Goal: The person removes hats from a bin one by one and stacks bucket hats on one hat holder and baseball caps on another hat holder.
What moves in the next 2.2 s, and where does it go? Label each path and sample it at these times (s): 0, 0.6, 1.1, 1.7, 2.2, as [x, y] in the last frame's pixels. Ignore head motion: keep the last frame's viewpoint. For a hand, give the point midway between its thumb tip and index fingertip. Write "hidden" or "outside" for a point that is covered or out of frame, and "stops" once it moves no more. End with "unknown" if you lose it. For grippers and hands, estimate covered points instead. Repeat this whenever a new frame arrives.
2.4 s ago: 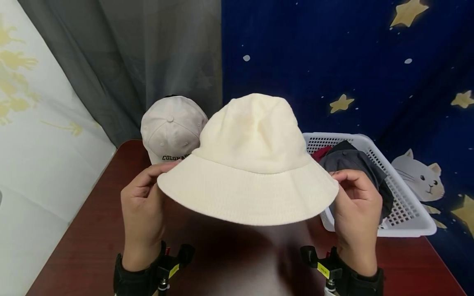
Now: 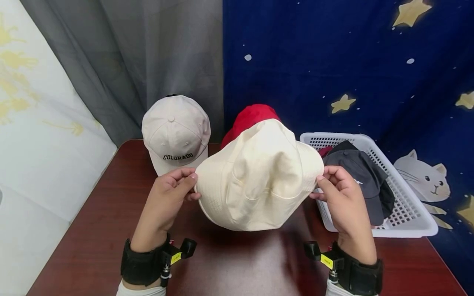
cream bucket hat: hidden [258, 175] [266, 176] [266, 159] [266, 130]

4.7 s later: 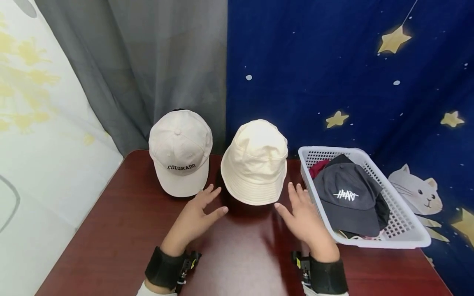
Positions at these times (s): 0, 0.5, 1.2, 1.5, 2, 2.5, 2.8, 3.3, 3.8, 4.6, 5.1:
dark gray HEART baseball cap: [346, 195] [346, 195] [346, 195] [346, 195] [346, 195] [349, 193] [350, 195] [351, 193] [353, 178] [305, 196] [267, 203]
left hand: [227, 200] [227, 195] [248, 211] [289, 245] [344, 266] [343, 238] [341, 241] [338, 240] [328, 228] [266, 183] [241, 193]
right hand: [287, 193] [271, 198] [282, 193] [319, 174] [360, 167] [367, 175] [373, 176] [378, 165] [381, 149] [349, 151] [320, 180]

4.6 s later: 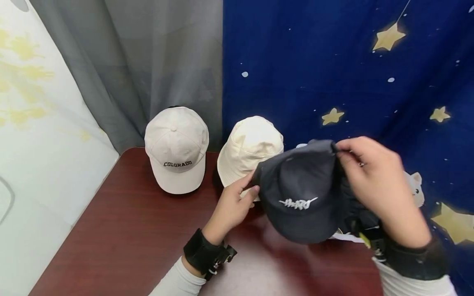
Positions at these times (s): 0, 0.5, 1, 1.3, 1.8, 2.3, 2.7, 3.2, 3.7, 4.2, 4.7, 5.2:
dark gray HEART baseball cap: [300, 191] [262, 198] [253, 190] [250, 189] [253, 188] [254, 189] [253, 190] [254, 190] [255, 195] [254, 195] [257, 196] [259, 185]
left hand: [262, 180] [238, 190] [226, 185] [223, 185] [224, 186] [224, 184] [219, 177] [213, 175] [218, 177] [222, 179] [230, 187] [213, 171]
right hand: [344, 148] [315, 177] [322, 174] [297, 177] [293, 172] [294, 172] [294, 176] [297, 178] [300, 180] [298, 182] [302, 183] [305, 182]

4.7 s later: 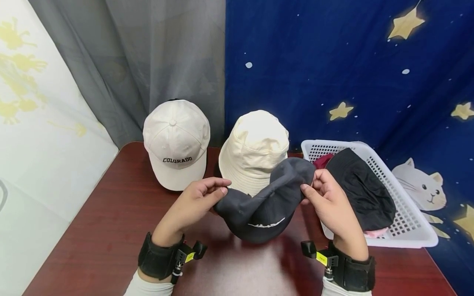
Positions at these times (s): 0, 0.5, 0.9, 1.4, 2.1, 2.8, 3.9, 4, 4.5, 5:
dark gray HEART baseball cap: [261, 206] [263, 192] [260, 190] [253, 199] [261, 197] [255, 198] [248, 196] [248, 196] [246, 197] [195, 164]
left hand: [231, 186] [213, 170] [209, 167] [212, 169] [218, 183] [211, 177] [206, 178] [206, 179] [201, 177] [147, 130]
right hand: [308, 184] [311, 182] [308, 181] [298, 191] [315, 172] [307, 175] [301, 180] [302, 179] [301, 177] [253, 146]

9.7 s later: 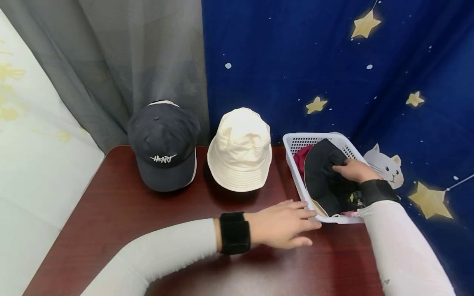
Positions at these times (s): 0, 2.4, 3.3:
black bucket hat: [330, 178] [323, 167] [309, 148]
left hand: [319, 234] [313, 217] [272, 154]

